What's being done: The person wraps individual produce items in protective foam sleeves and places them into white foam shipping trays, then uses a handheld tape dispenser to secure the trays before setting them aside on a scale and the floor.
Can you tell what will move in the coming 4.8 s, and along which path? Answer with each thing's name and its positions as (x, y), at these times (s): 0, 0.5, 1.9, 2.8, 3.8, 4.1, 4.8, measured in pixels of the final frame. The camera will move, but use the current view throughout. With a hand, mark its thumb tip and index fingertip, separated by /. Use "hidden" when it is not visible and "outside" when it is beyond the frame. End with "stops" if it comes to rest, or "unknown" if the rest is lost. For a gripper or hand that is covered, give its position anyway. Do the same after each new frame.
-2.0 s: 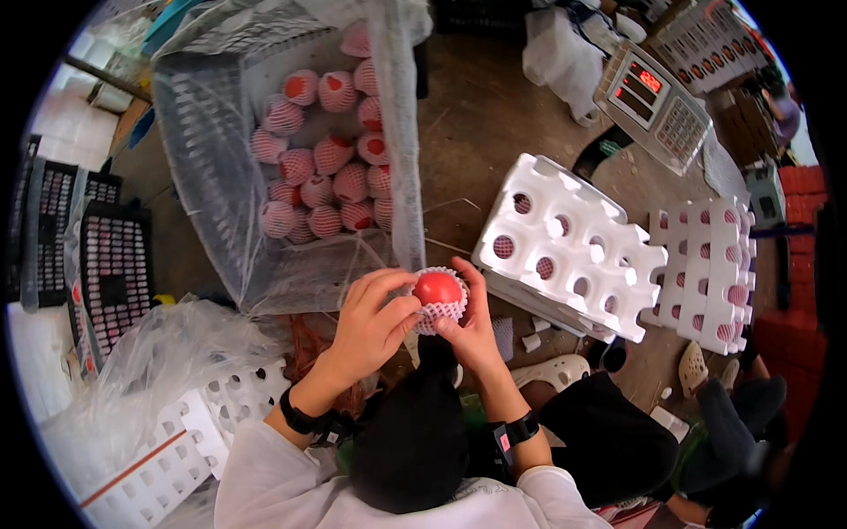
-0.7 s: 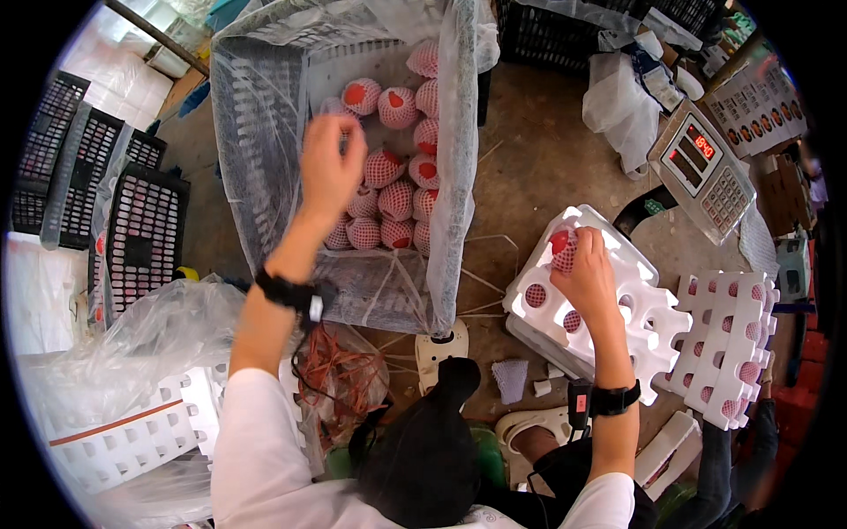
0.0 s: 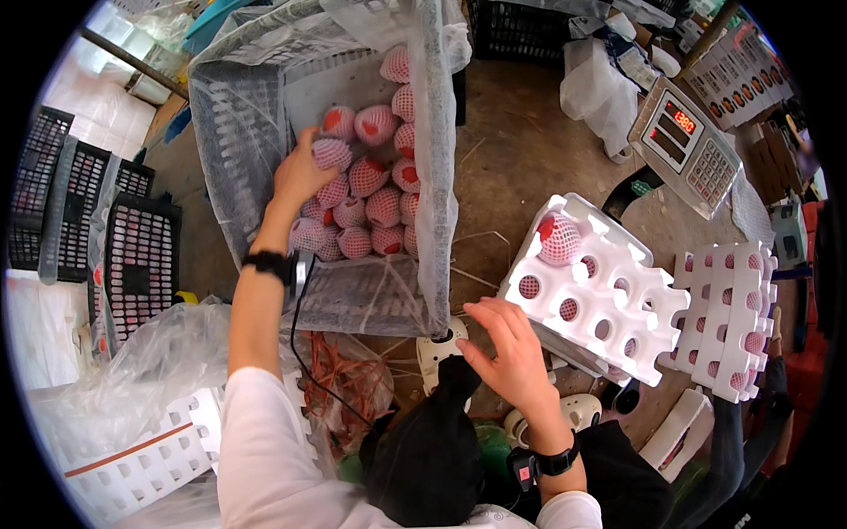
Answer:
red fruit in foam net: (330, 155) (463, 347) (594, 352) (612, 336) stops
red fruit in foam net: (375, 124) (375, 124) (375, 124) (379, 142) (467, 337) (550, 287) (541, 280)
red fruit in foam net: (369, 176) (369, 176) (369, 176) (369, 176) (369, 176) (369, 176) (367, 208)
left hand: (328, 175)/(312, 136) (433, 357)/(453, 296) (521, 375)/(547, 315) (380, 152)/(368, 122) (467, 315)/(481, 282) (442, 317)/(458, 290) (366, 232)/(368, 193)
right hand: (466, 341)/(473, 308) (447, 380)/(474, 313) (566, 376)/(618, 319) (598, 342)/(616, 300) (448, 366)/(492, 301) (547, 317)/(569, 264) (439, 336)/(459, 281)

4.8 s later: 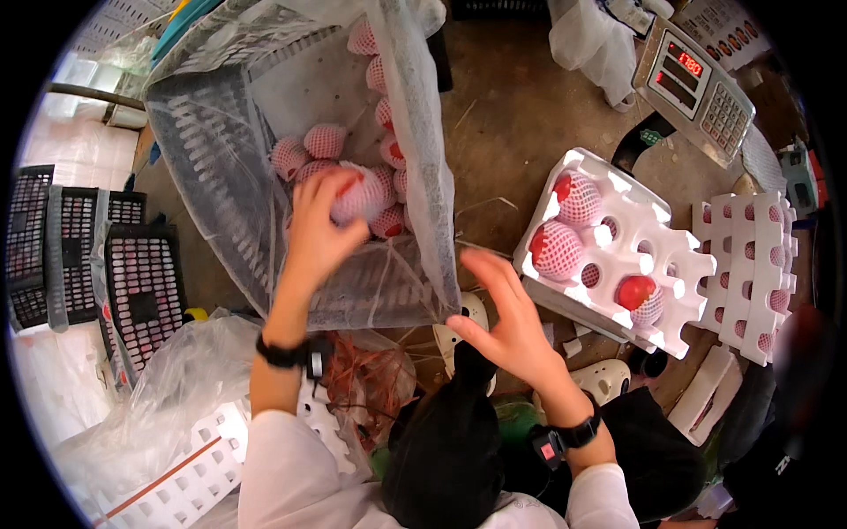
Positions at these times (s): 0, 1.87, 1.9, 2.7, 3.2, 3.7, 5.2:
red fruit in foam net: (356, 194) (619, 222) stops
red fruit in foam net: (326, 140) (466, 315) (469, 323) (605, 275) stops
red fruit in foam net: (314, 173) (314, 173) (314, 173) (318, 179) (382, 278) (486, 357) (683, 273)
left hand: (359, 220)/(354, 179) (453, 347)/(456, 318) (458, 353)/(464, 332) (336, 205)/(338, 183) (385, 307)/(347, 237) (446, 305)/(486, 273) (490, 369)/(502, 344)
right hand: (450, 327)/(465, 263) (455, 360)/(474, 288) (460, 363)/(478, 293) (611, 303)/(621, 260) (430, 367)/(442, 284) (470, 393)/(485, 317) unknown

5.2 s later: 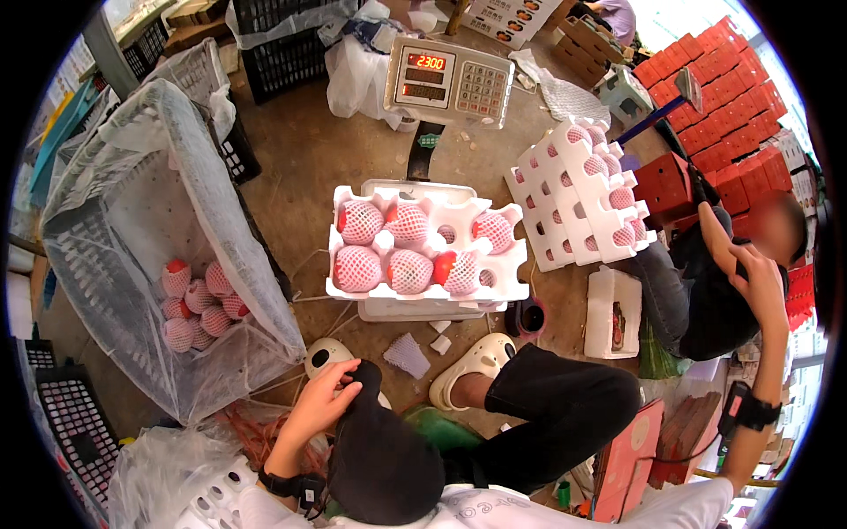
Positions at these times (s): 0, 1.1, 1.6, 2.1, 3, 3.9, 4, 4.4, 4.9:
red fruit in foam net: (359, 221) (354, 225) (445, 229) (429, 243) (434, 255) (477, 245) stops
red fruit in foam net: (457, 271) (457, 271) (457, 271) (442, 287) (407, 290) (453, 278) stops
red fruit in foam net: (357, 268) (357, 268) (357, 268) (353, 265) (352, 215) (377, 216) stops
red fruit in foam net: (406, 221) (406, 221) (396, 226) (387, 231) (401, 217) (441, 213) stops
red fruit in foam net: (409, 270) (409, 270) (409, 270) (400, 275) (375, 253) (415, 248) stops
red fruit in foam net: (492, 231) (492, 231) (492, 231) (480, 252) (470, 286) (506, 271) stops
white foam tray: (426, 246) (426, 246) (426, 246) (431, 258) (433, 259) (442, 252) stops
black tape dispenser with red tape roll: (524, 317) (525, 304) (558, 288) (558, 288) (532, 303) (572, 340) (570, 342) (577, 337) (574, 264)
left hand: (356, 386)/(357, 363) (341, 239)/(360, 204) (444, 243)/(455, 205) (290, 275)/(284, 268) (419, 326)/(426, 321) (531, 303)/(532, 319) (529, 305)/(533, 322) (438, 226)/(438, 231) (368, 181)/(365, 185)
right hand: (735, 285)/(734, 250) (509, 333)/(526, 329) (517, 256)/(513, 246) (513, 223)/(487, 218) (505, 331)/(518, 326) (593, 385)/(554, 350) (593, 386)/(555, 345) (604, 389)/(581, 342) (591, 310)/(575, 274)

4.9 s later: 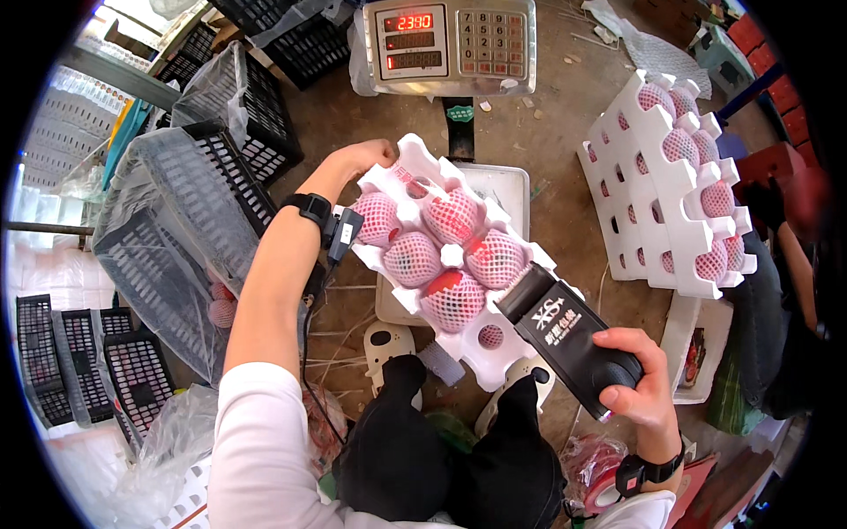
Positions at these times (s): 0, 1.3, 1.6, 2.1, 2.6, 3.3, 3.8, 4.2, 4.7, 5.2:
red fruit in foam net: (495, 258) (495, 258) (495, 258) (495, 258) (495, 258) (495, 258) (495, 258) (480, 249) (662, 328) (630, 377)
red fruit in foam net: (453, 299) (453, 299) (453, 299) (453, 299) (453, 299) (453, 299) (453, 299) (445, 297) (625, 367) (601, 393)
red fruit in foam net: (376, 218) (376, 218) (376, 218) (376, 218) (376, 218) (376, 218) (376, 218) (366, 219) (582, 234) (580, 316)
red fruit in foam net: (453, 214) (453, 214) (453, 214) (453, 214) (453, 214) (453, 214) (453, 214) (449, 213) (661, 275) (628, 344)
red fruit in foam net: (412, 258) (412, 258) (412, 258) (412, 258) (412, 258) (412, 258) hidden hidden hidden (590, 352)
red fruit in foam net: (532, 294) (532, 294) (532, 294) (532, 294) (532, 294) (532, 294) (532, 294) (525, 291) (681, 386) (636, 411)
white foam tray: (454, 258) (454, 258) (454, 258) (454, 258) (454, 258) (454, 258) (454, 258) (458, 266) (634, 331) (609, 367)
black tape dispenser with red tape roll: (569, 341) (606, 372) (617, 410) (565, 411) (545, 396) (568, 403) (592, 412) (592, 411) (656, 462) (666, 518)
left hand: (395, 165)/(395, 169) (524, 379)/(527, 340) (571, 355)/(547, 353) (330, 181)/(326, 188) (375, 178)/(354, 165) (498, 407)/(538, 377) (462, 268)/(460, 250) (454, 260)/(443, 241) (643, 324)/(645, 300) (620, 373)/(620, 358)
right hand: (598, 401)/(598, 335) (600, 366)/(593, 345) (629, 454)/(635, 416) (595, 462)/(599, 402) (567, 459)/(575, 404) (560, 411)/(558, 382) (605, 408)/(603, 391) (588, 403)/(588, 384) (667, 472)/(676, 454) outside/(688, 526)

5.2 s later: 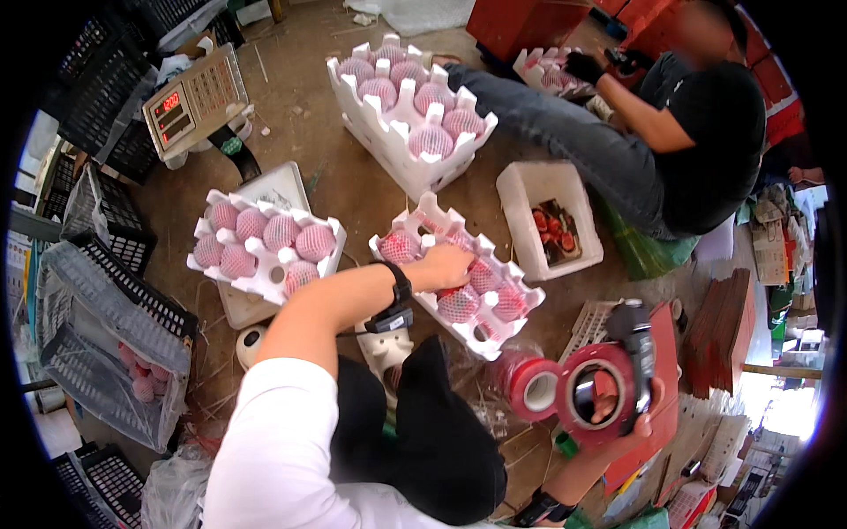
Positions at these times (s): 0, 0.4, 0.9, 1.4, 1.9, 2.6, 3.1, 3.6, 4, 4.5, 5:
red fruit in foam net: (482, 275) (465, 265) (443, 251) stops
red fruit in foam net: (458, 303) (430, 289) (377, 262) stops
red fruit in foam net: (426, 274) (412, 269) (391, 261) stops
red fruit in foam net: (508, 302) (489, 291) (462, 276) stops
white foam tray: (455, 278) (428, 262) stops
black tape dispenser with red tape roll: (609, 380) (479, 304) (303, 292) (307, 227) (362, 245) (390, 268) (331, 298) (306, 281) (317, 285) (368, 298) (366, 301)
left hand: (466, 276)/(461, 264) (431, 241)/(443, 275) (272, 272)/(289, 279) (225, 219)/(225, 223) (232, 203)/(216, 194) (348, 300)/(348, 280) (291, 286)/(301, 293) (217, 255)/(218, 259) (219, 240)/(203, 248) (216, 222)/(202, 202) (329, 333)/(337, 328)
right hand: (651, 416)/(654, 373) (505, 355)/(512, 311) (348, 329)/(332, 282) (340, 255)/(328, 221) (407, 275)/(389, 246) (397, 252)/(391, 246) (377, 341)/(367, 295) (341, 313)/(336, 274) (355, 317)/(344, 283) (392, 321)/(381, 299) (363, 307)/(368, 282)

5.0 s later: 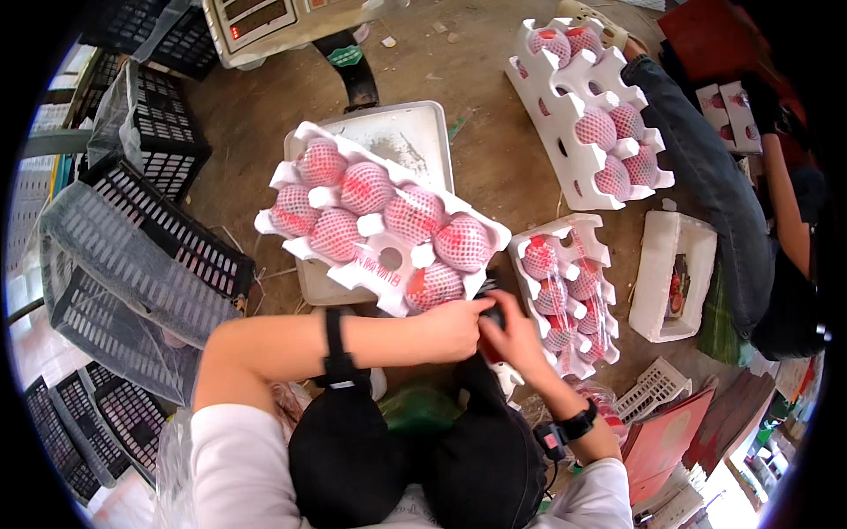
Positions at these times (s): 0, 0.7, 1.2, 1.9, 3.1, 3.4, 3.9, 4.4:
red fruit in foam net: (584, 280) hidden hidden (610, 369) hidden hidden hidden hidden
red fruit in foam net: (557, 331) hidden hidden (568, 400) hidden hidden hidden hidden
red fruit in foam net: (539, 258) (539, 255) (534, 281) (525, 325) hidden hidden hidden hidden
red fruit in foam net: hidden (584, 278) (585, 298) (585, 328) hidden hidden hidden hidden
red fruit in foam net: (549, 298) (555, 296) (556, 325) (556, 371) hidden hidden hidden hidden
red fruit in foam net: (592, 317) hidden hidden (617, 395) hidden hidden hidden hidden
white foam tray: (565, 296) (570, 298) (590, 339) (577, 354) (672, 117) (662, 112) stops
white foam tray with seven fruits: (380, 222) (378, 228) (541, 210) (644, 133) (621, 120) stops
black tape dispenser with red tape roll: (492, 320) (479, 292) (479, 292) (479, 292) (479, 292) (479, 292) hidden hidden
left hand: (440, 347)/(446, 338) (370, 232)/(367, 214) (541, 218)/(540, 192) (606, 143)/(618, 115) (278, 386)/(272, 369) (273, 432)/(265, 419) (280, 436)/(273, 426) (286, 480)/(272, 481)
right hand: (483, 322)/(496, 291) (560, 308)/(569, 295) (565, 324)/(575, 319) (568, 371)/(577, 360) (617, 198)/(620, 170) (466, 295)/(468, 280) (540, 251)/(543, 232) (589, 280)/(592, 261)

